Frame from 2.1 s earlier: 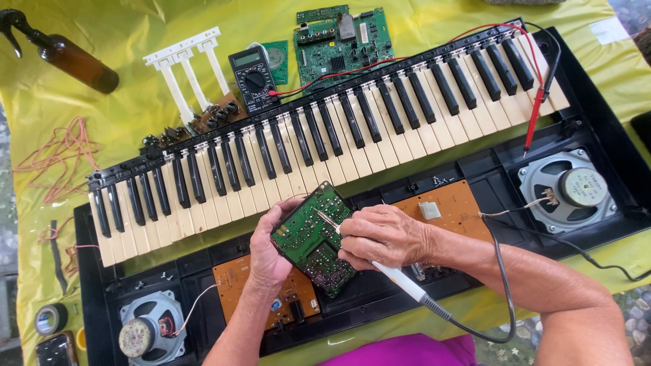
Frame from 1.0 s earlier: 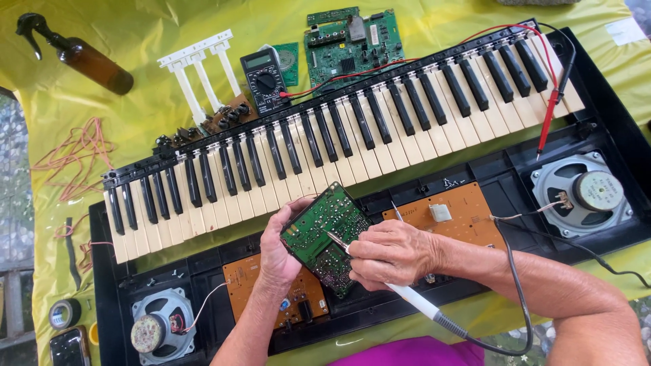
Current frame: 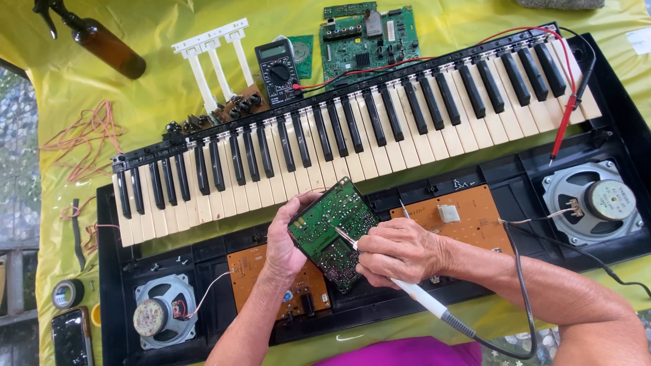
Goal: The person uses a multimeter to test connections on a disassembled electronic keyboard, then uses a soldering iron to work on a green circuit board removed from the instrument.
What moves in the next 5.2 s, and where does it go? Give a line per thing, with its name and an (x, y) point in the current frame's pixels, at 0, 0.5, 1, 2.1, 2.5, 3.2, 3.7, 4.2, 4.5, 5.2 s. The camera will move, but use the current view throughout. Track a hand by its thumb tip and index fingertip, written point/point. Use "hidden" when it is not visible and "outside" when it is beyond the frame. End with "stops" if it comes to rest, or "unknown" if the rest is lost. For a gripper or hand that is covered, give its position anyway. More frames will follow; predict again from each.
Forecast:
white-handled soldering iron: (404, 284) (402, 285) (402, 290) (398, 292) (394, 292) (399, 285) stops
right hand: (358, 260)/(365, 262) (358, 262)/(365, 263) (356, 268)/(363, 269) (353, 271)/(358, 269) (349, 273)/(354, 272) (356, 263)/(362, 262) (352, 267)/(358, 265) (351, 268)/(357, 265) (352, 268)/(358, 265) (354, 261)/(359, 261)

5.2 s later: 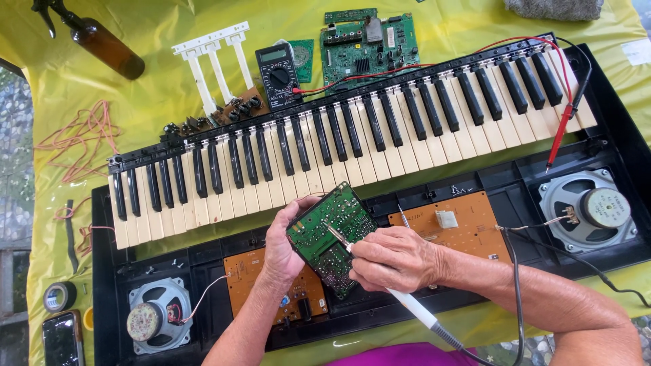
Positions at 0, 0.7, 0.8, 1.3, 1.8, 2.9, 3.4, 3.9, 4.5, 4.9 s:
white-handled soldering iron: (396, 290) (393, 291) (392, 293) (391, 297) (392, 302) (388, 294) (379, 293) (382, 297) stops
right hand: (353, 266)/(358, 266) (352, 271)/(357, 270) (350, 272)/(356, 270) (346, 280)/(352, 276) (346, 288)/(354, 277) (345, 278)/(350, 274) (337, 277)/(342, 272) (338, 283)/(343, 279) (340, 292)/(345, 280) (336, 290)/(342, 280)

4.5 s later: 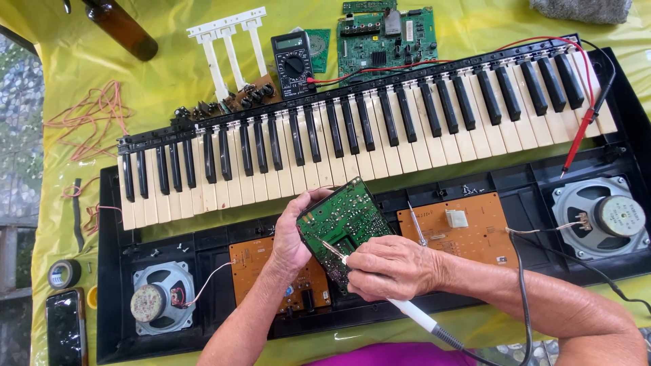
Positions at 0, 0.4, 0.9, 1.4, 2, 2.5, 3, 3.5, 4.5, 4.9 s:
white-handled soldering iron: (393, 299) (388, 296) (396, 294) (412, 285) (399, 269) (401, 259) (430, 212) (428, 221) (418, 235) (419, 237)
left hand: (307, 195)/(326, 194) (306, 194)/(326, 193) (309, 196)/(325, 194) (307, 197)/(324, 193) (309, 198)/(325, 188) (314, 195)/(329, 188) (319, 188)/(334, 186) (321, 187)/(337, 189) (312, 187)/(326, 186) (311, 188)/(324, 186)
right hand: (348, 286)/(354, 274) (344, 284)/(351, 274) (352, 283)/(360, 270) (371, 272)/(382, 265) (366, 269)/(369, 252) (373, 249)/(368, 234) (394, 221)/(391, 198) (396, 219)/(396, 200) (387, 222)/(395, 211) (393, 228)/(398, 214)

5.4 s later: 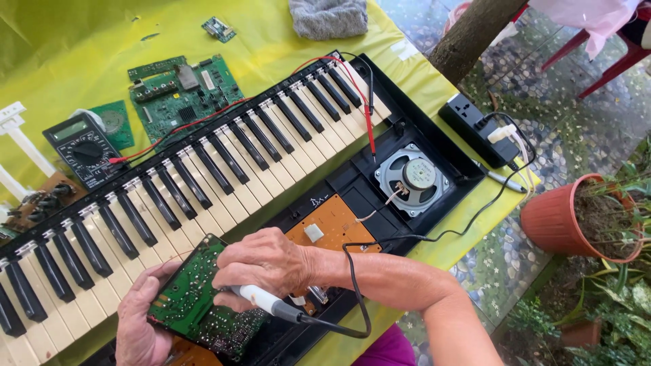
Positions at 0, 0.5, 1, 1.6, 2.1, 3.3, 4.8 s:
white-handled soldering iron: (250, 294) (255, 286) (255, 297) (270, 254) (270, 252) (256, 276) (257, 280)
right hand: (213, 299)/(219, 280) (212, 296)/(217, 274) (209, 307)/(212, 283) (219, 270)/(222, 260) (219, 267)/(222, 254) (213, 289)/(222, 272) (211, 292)/(220, 276)

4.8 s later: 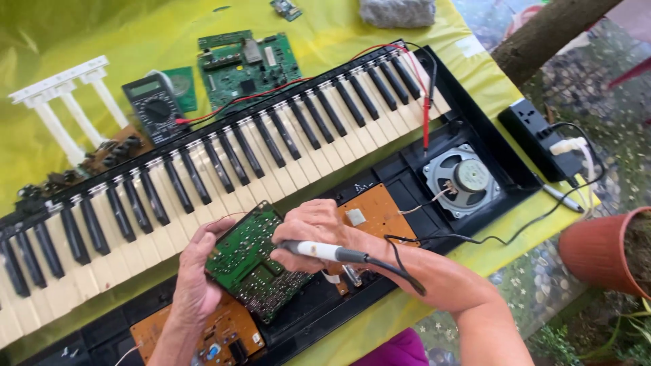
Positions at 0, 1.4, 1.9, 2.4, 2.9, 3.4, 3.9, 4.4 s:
white-handled soldering iron: (313, 249) (319, 236) (326, 230) (330, 226) (332, 245) (340, 236) (341, 237) (343, 241)
left hand: (214, 234)/(228, 224) (208, 235)/(225, 223) (208, 236)/(224, 224) (207, 237)/(223, 227) (208, 237)/(222, 227) (207, 237)/(222, 227) (210, 237)/(224, 227) (212, 249)/(226, 237)
right hand: (272, 252)/(279, 240) (270, 241)/(274, 232) (274, 235)/(279, 225) (278, 232)/(283, 224) (276, 236)/(286, 235) (280, 225)/(300, 230) (280, 226)/(300, 232) (284, 229)/(305, 236)

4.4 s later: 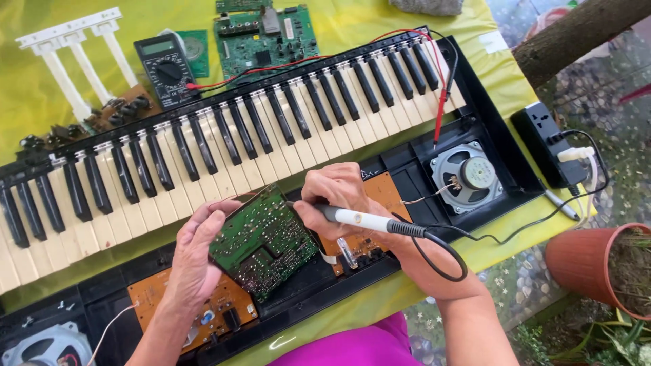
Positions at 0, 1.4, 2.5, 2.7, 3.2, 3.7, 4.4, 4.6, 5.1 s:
white-handled soldering iron: (354, 218) (345, 215) (347, 208) (351, 204) (348, 208) (346, 208) (356, 208) (353, 209) (347, 212)

